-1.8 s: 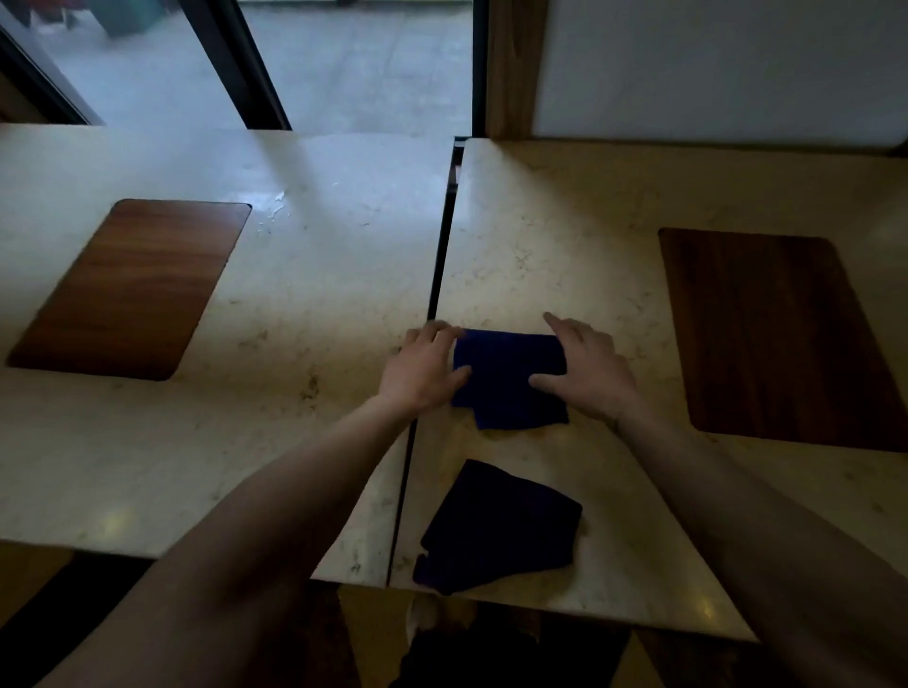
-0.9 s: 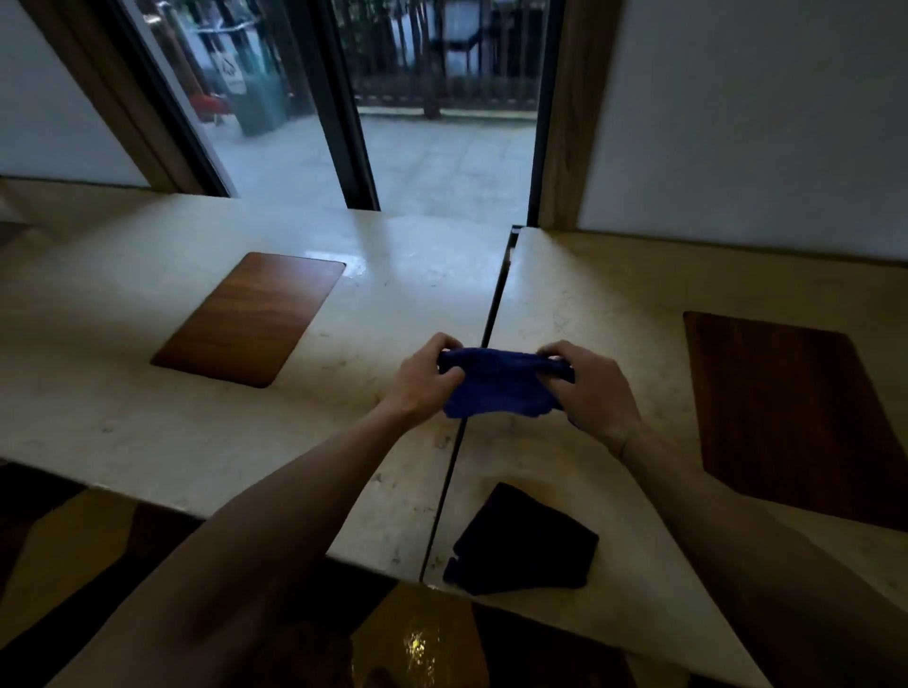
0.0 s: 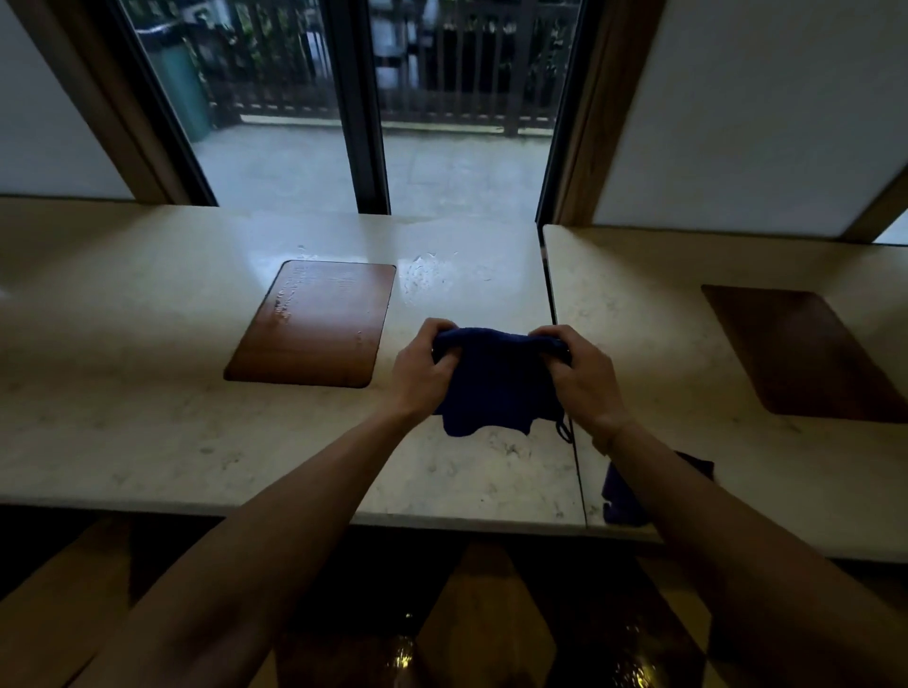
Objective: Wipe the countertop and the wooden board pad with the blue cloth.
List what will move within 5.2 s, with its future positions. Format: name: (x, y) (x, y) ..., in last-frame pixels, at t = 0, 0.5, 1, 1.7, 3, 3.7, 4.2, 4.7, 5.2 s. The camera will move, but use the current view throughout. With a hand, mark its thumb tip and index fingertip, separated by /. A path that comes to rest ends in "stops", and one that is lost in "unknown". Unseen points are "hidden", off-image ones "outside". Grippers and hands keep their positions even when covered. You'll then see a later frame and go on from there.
blue cloth: (499, 380) (523, 480) (519, 469) (500, 383) (467, 254) (426, 483) (415, 409) (435, 269) (420, 224)
left hand: (456, 346)/(459, 335) (479, 446)/(485, 437) (447, 418)/(442, 401) (353, 330)/(342, 316) (357, 325)/(344, 307) stops
right hand: (548, 353)/(531, 339) (557, 445)/(545, 433) (495, 473)/(506, 437) (461, 387)/(488, 357) (441, 265)/(452, 249) (375, 492)/(409, 452) (375, 400)/(403, 375) (406, 268)/(422, 252) (391, 230)/(402, 216)

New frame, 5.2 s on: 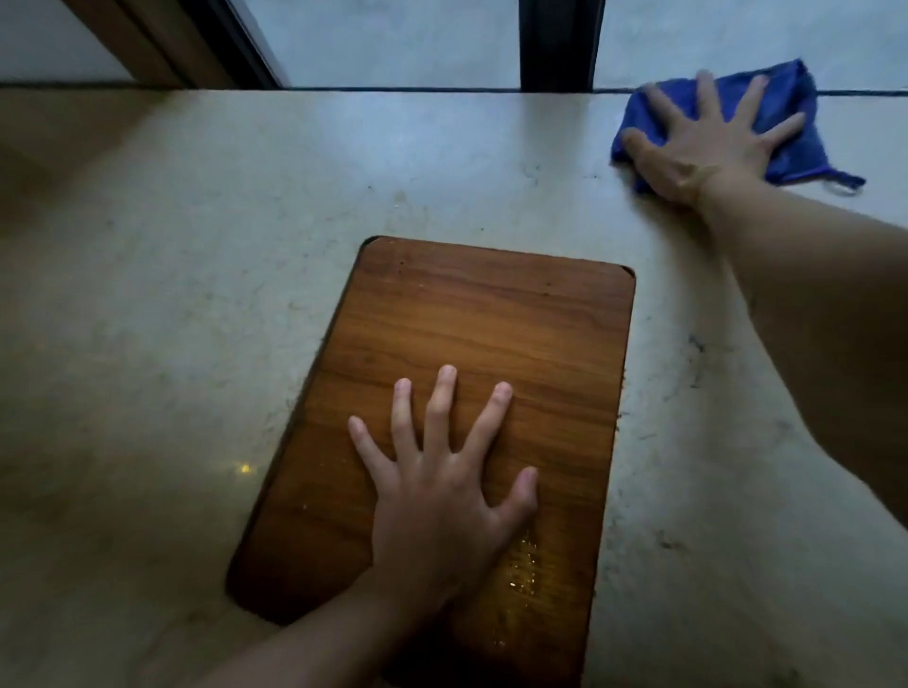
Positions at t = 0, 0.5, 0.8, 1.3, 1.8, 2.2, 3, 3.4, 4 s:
blue cloth: (719, 128) (695, 550) outside outside (629, 357) (653, 167) (350, 660) outside (387, 269)
left hand: (527, 466)/(493, 385) (511, 464)/(488, 396) (281, 610)/(298, 494) (199, 448)/(219, 385) (241, 335)/(250, 291) (247, 345)/(250, 291) (191, 369)/(220, 317) (99, 361)/(143, 319) (130, 322)/(148, 276)
right hand: (617, 143)/(645, 96) (573, 548)/(591, 460) outside outside (555, 302)/(598, 249) (579, 128)/(616, 90) (278, 608)/(331, 541) outside (330, 241)/(364, 198)

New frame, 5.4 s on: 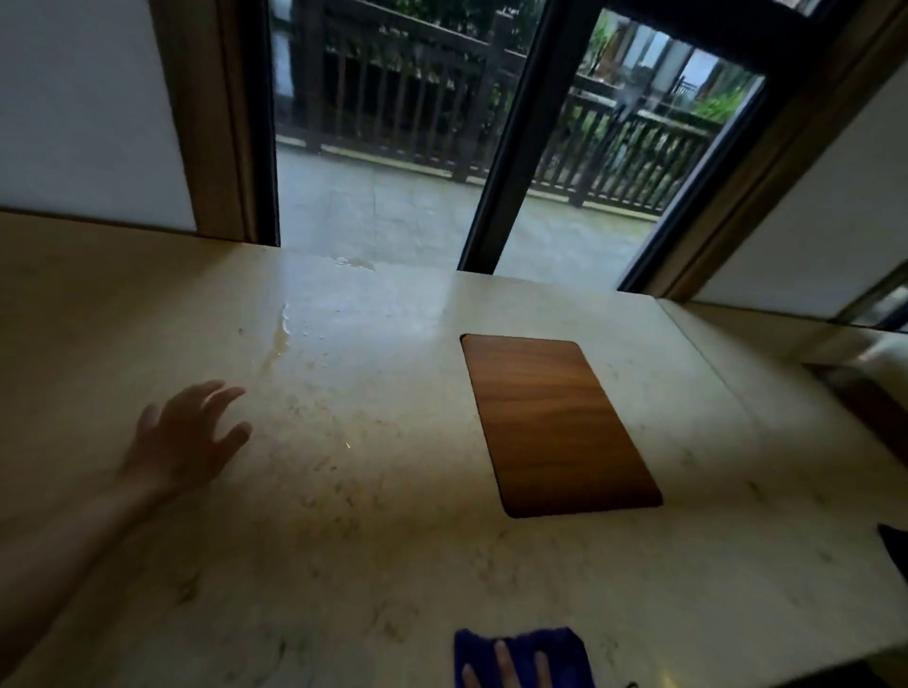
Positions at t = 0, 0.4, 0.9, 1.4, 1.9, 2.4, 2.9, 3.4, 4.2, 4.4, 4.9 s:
blue cloth: hidden hidden (403, 294) (353, 273) (372, 543) outside (325, 394) (317, 260) outside outside (208, 421)

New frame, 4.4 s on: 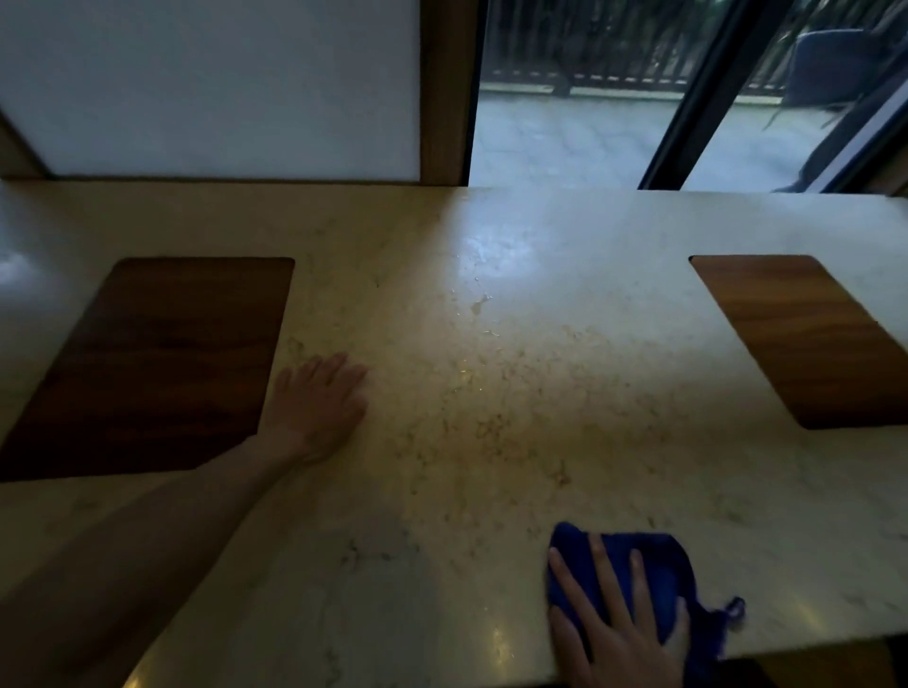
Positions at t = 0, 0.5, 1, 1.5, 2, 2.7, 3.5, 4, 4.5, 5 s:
blue cloth: (627, 596) (516, 346) (486, 206) (465, 270) (518, 588) (430, 298) (392, 233) (394, 553) (324, 556) (414, 252)
left hand: (361, 389)/(359, 357) (329, 318)/(320, 286) (332, 334)/(320, 312) (330, 316)/(318, 283) (272, 377)/(270, 344) (211, 339)/(206, 311) (209, 329)/(203, 303) (180, 399)/(173, 369) (156, 369)/(146, 333) (165, 375)/(156, 340)
right hand: (537, 603)/(542, 551) (467, 354)/(488, 316) (448, 199)/(459, 186) (423, 272)/(433, 250) (440, 581)/(468, 539) (384, 286)/(415, 260) (346, 237)/(363, 220) (321, 585)/(350, 521) (246, 541)/(284, 503) (374, 229)/(401, 218)

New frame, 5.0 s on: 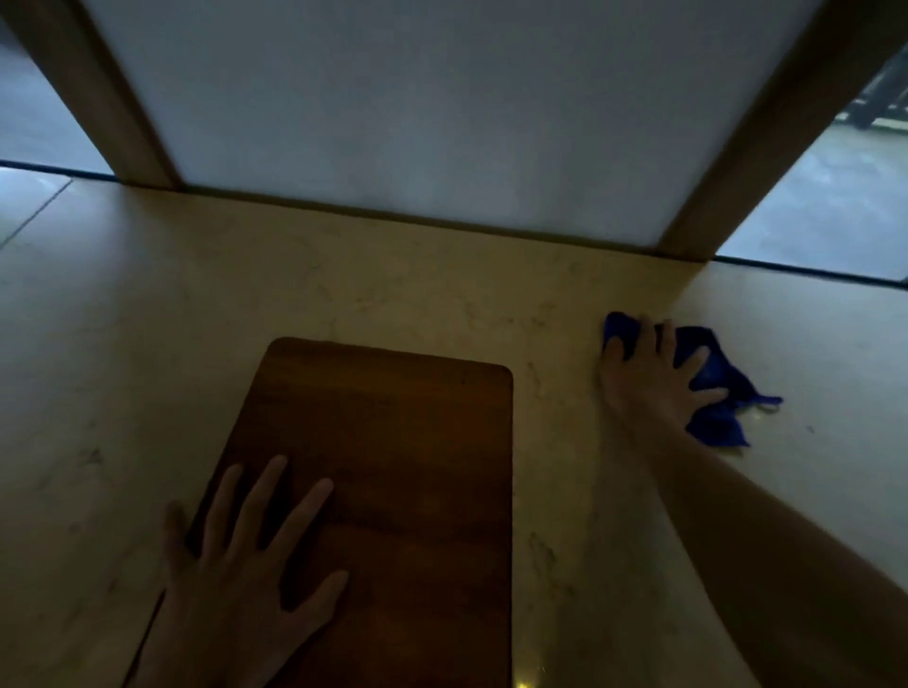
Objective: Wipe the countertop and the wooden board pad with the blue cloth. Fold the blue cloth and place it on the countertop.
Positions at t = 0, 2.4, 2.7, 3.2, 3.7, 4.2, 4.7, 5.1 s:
left hand: (343, 570)/(322, 487) outside unknown

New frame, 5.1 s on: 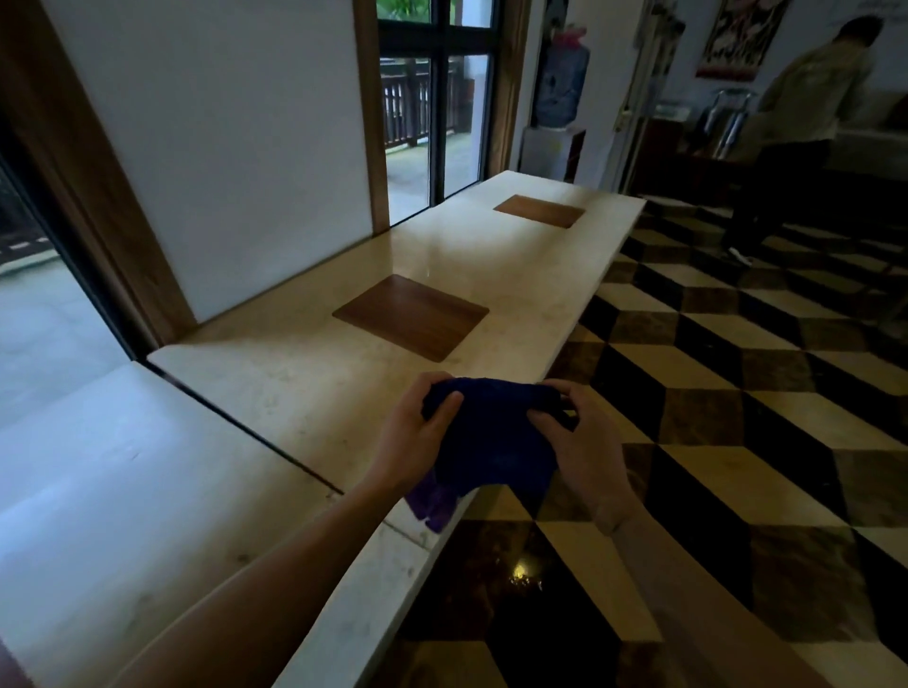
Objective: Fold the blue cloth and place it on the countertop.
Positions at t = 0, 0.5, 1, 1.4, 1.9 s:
blue cloth: (495, 437) (431, 320) (368, 325) (355, 348) (359, 402)
left hand: (455, 391)/(462, 381) (392, 299)/(393, 291) (324, 316)/(314, 312) (306, 344)/(293, 340) (319, 409)/(299, 405)
right hand: (534, 404)/(536, 384) (450, 291)/(443, 277) (373, 292)/(367, 277) (357, 313)/(343, 303) (354, 371)/(342, 363)

